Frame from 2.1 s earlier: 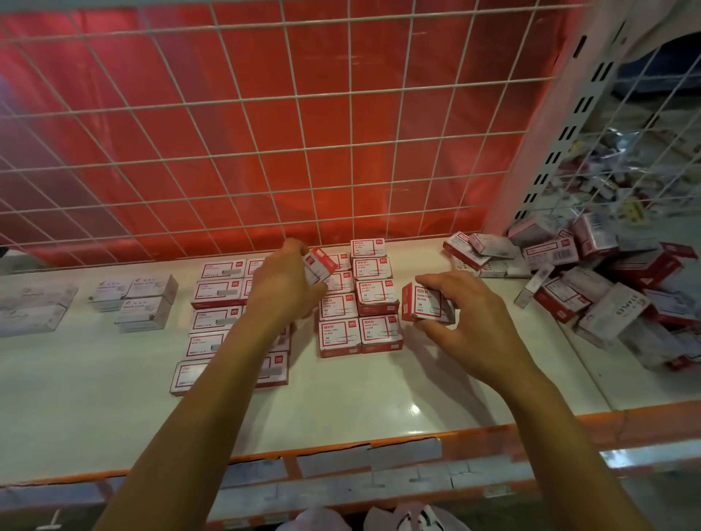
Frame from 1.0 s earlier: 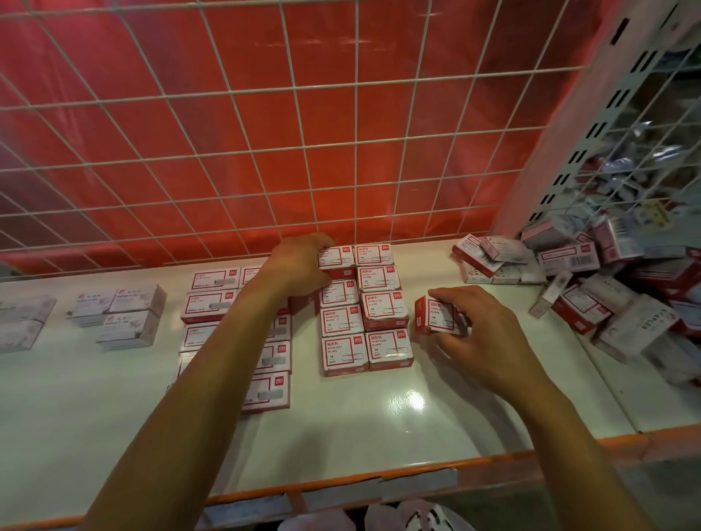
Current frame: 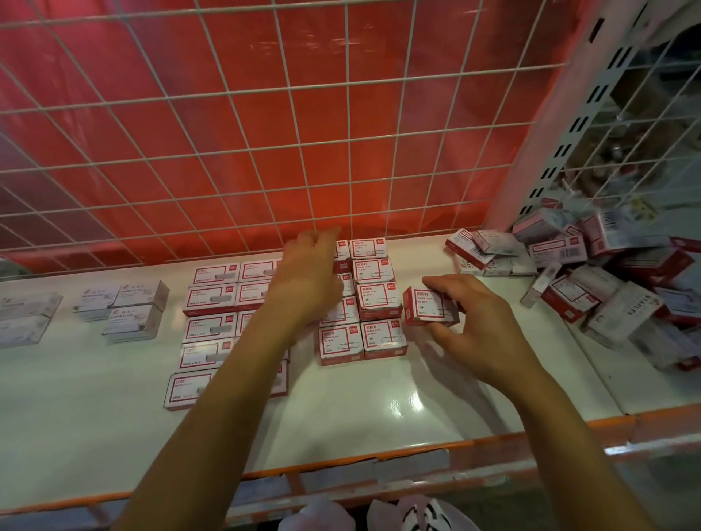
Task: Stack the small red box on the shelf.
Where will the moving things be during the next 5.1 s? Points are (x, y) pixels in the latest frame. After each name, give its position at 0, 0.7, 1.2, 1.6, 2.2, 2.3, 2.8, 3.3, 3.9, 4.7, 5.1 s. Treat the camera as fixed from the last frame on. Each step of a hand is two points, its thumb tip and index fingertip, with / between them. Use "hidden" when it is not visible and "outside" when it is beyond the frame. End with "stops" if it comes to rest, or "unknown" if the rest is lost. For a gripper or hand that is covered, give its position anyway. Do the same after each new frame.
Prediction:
small red box: (430, 307) (413, 317) (332, 290) (325, 283) (333, 276) stops
left hand: (336, 276)/(337, 222) (408, 339)/(397, 284) (330, 313)/(318, 274) (324, 296)/(314, 270) (332, 287)/(324, 261) (332, 287)/(326, 262) (334, 291)/(321, 264) (325, 276)/(321, 254) (330, 279)/(325, 271) (342, 315)/(318, 273) (396, 300)/(374, 245)
right hand: (419, 318)/(421, 273) (404, 337)/(408, 276) (396, 330)/(391, 283) (398, 316)/(392, 279) (378, 270)/(374, 257) (379, 269)/(378, 255) (378, 271)/(383, 254) (391, 252)/(388, 246) (401, 264)/(391, 264) (392, 293)/(387, 284) (420, 305)/(429, 275)

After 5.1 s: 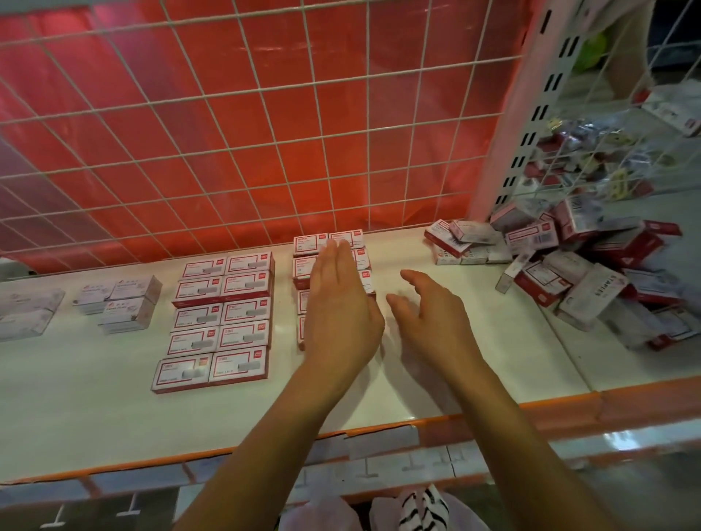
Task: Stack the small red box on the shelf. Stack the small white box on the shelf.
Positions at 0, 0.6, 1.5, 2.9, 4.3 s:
small white staples box: (514, 269) (514, 269) (527, 266) (362, 290) (145, 350)
small white staples box: (593, 296) (593, 296) (588, 294) (430, 295) (198, 342)
left hand: (367, 286)/(345, 234) (495, 285)/(487, 235) (528, 281)/(520, 264) (342, 310)/(354, 267) (120, 376)/(132, 326)
right hand: (390, 289)/(402, 263) (505, 303)/(510, 277) (546, 299)/(611, 298) (435, 320)/(448, 275) (210, 351)/(215, 302)

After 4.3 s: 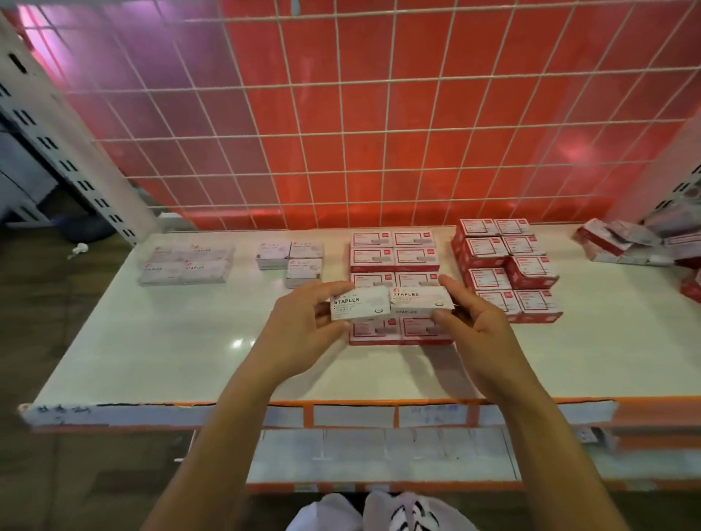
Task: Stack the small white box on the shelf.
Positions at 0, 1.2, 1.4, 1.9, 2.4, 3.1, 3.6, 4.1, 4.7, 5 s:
small white staples box: (360, 303) (294, 315) (266, 317) (208, 321) (167, 318) (137, 314) (137, 310) (144, 308) (147, 292) (134, 290)
small white staples box: (421, 300) (353, 309) (323, 309) (263, 317) (231, 313) (201, 295) (197, 290) (198, 289) stops
left hand: (347, 323)/(354, 280) (286, 334)/(286, 299) (256, 335)/(257, 301) (198, 338)/(197, 306) (159, 334)/(158, 301) (129, 328)/(131, 298) (130, 326)/(131, 295) (136, 323)/(137, 293) (143, 309)/(155, 287) (148, 312)/(156, 280)
right hand: (433, 309)/(440, 265) (364, 329)/(368, 288) (334, 327)/(340, 286) (272, 328)/(282, 291) (244, 317)/(259, 281) (214, 302)/(223, 293) (208, 295)/(216, 283) (206, 296)/(216, 282) (163, 290)/(156, 267) (147, 302)/(159, 257)

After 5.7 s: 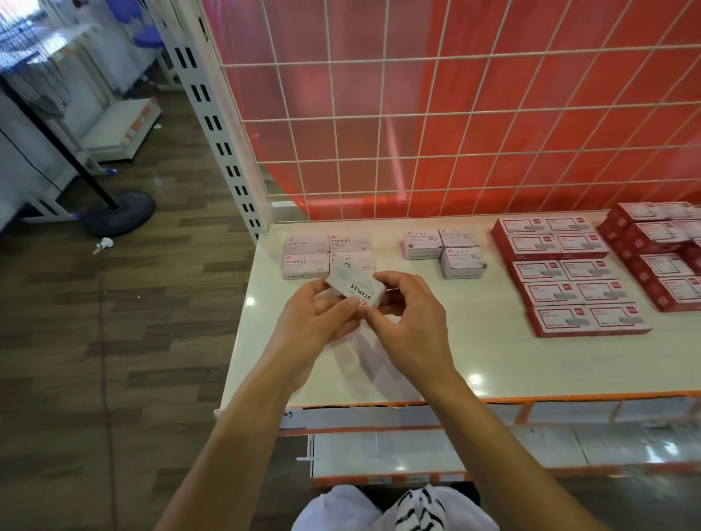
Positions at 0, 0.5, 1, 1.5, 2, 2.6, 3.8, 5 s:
small white staples box: (356, 284) (344, 275) (323, 280) (307, 293) (307, 287) (310, 284) (295, 287) (295, 287)
left hand: (356, 299)/(349, 277) (356, 299)/(336, 267) (311, 298)/(309, 261) (288, 302)/(290, 270) (290, 293)/(282, 259) (296, 287)/(285, 256) (376, 253)/(363, 216) (591, 243)/(584, 213)
right hand: (356, 302)/(372, 273) (368, 308)/(364, 282) (360, 297)/(358, 276) (370, 298)/(371, 280) (367, 293)/(371, 271) (362, 289)/(371, 261) (391, 260)/(397, 233) (593, 261)/(604, 232)

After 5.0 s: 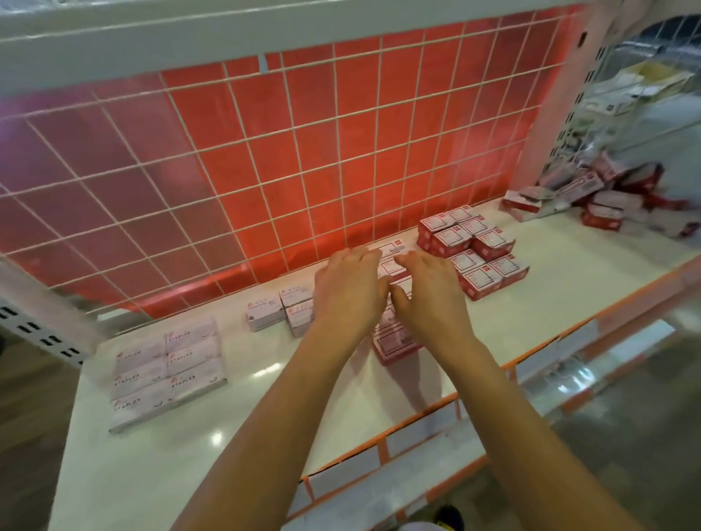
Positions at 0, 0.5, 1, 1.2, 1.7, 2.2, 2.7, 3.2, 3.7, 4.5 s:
left hand: (388, 271)/(379, 245) (433, 272)/(427, 248) (444, 274)/(435, 252) (446, 273)/(436, 251) (459, 259)/(456, 237) (496, 251)/(490, 232) (542, 268)/(535, 243) (569, 257)/(558, 230) (604, 227)/(586, 205) (607, 223)/(597, 209)
right hand: (396, 284)/(399, 256) (437, 283)/(437, 253) (446, 285)/(449, 256) (447, 283)/(450, 255) (462, 271)/(464, 245) (494, 268)/(489, 243) (539, 285)/(533, 259) (567, 271)/(562, 243) (599, 242)/(598, 219) (623, 213)/(620, 190)

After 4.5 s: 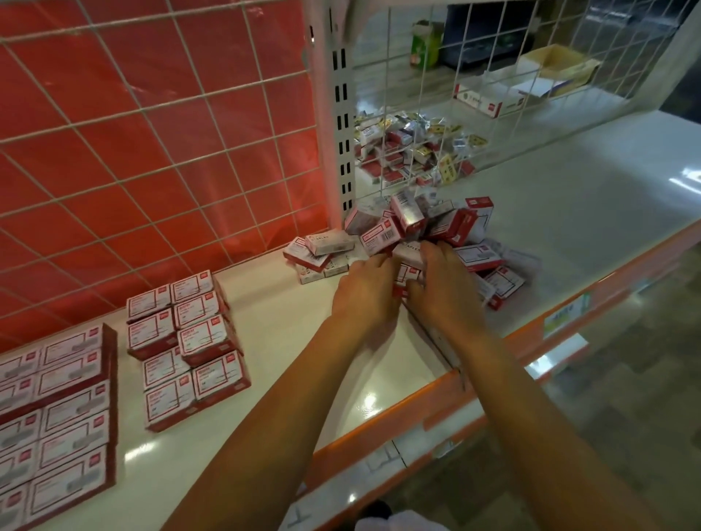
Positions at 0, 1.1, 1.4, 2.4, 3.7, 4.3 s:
small red box: (406, 279) (333, 316) (301, 326) (222, 349) (135, 379) (142, 372)
small white staples box: (410, 254) (348, 295) (320, 300) (246, 317) (211, 323) (218, 325)
left hand: (399, 289)/(396, 266) (338, 324)/(329, 297) (301, 333)/(292, 300) (226, 358)/(204, 307) (130, 393)/(110, 358) (143, 384)/(125, 347)
right hand: (413, 279)/(416, 245) (360, 317)/(354, 277) (324, 324)/(318, 281) (246, 356)/(234, 304) (207, 348)/(202, 305) (213, 346)/(210, 302)

